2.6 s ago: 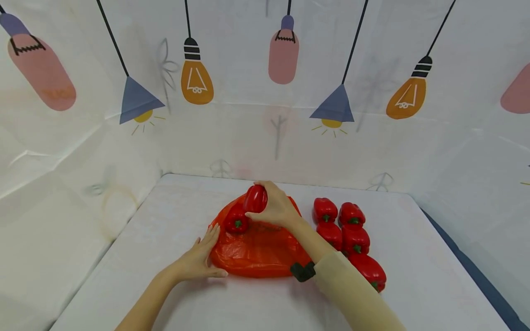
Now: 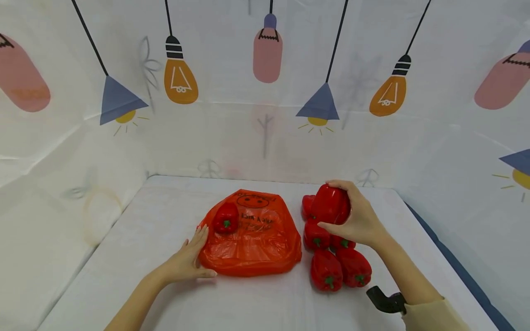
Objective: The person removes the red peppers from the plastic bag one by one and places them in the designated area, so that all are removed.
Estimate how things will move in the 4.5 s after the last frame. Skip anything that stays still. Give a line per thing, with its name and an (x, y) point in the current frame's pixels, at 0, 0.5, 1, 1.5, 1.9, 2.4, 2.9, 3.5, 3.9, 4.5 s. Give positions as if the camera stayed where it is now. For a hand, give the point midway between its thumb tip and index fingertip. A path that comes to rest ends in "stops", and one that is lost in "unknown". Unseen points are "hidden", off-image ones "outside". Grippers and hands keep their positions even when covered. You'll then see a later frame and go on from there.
red bell pepper: (331, 205) (354, 206) (371, 208) (384, 211) (379, 218) (367, 227) stops
right hand: (328, 206) (351, 207) (368, 209) (382, 212) (379, 220) (365, 230) (367, 227) (362, 222) (351, 225) (320, 217)

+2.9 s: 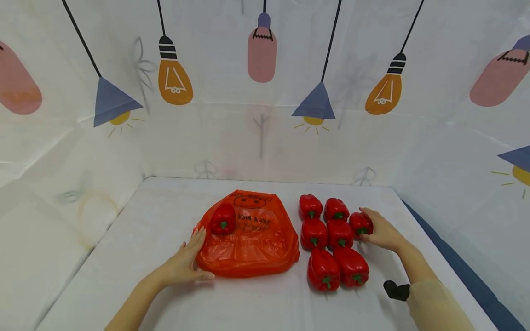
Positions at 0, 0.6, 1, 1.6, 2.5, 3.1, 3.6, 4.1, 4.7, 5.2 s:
right hand: (363, 226) (358, 222) (347, 225) (316, 217) (267, 213) (237, 208) (228, 204) (225, 211) (220, 214) (223, 218)

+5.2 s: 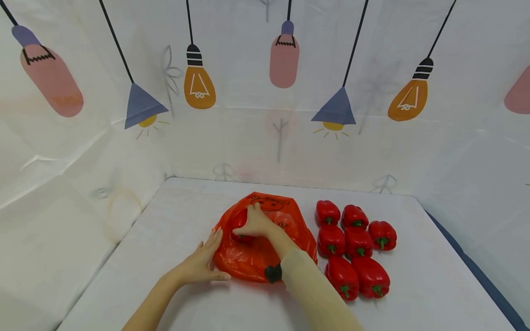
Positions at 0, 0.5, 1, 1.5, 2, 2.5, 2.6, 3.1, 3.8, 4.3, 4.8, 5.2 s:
red bell pepper: (242, 223) (250, 207) (259, 192) (264, 191) (281, 192) (310, 196) (313, 198) (334, 208) (366, 222) (393, 237) (401, 259) (393, 265)
right hand: (240, 219) (248, 206) (256, 192) (260, 191) (280, 192) (309, 196) (313, 198) (334, 208) (369, 223) (397, 242) (402, 264) (391, 270)

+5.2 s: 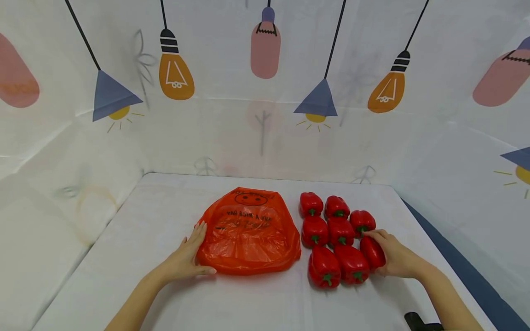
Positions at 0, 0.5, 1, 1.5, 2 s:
right hand: (371, 257) (369, 251) (369, 251) (366, 237) unknown

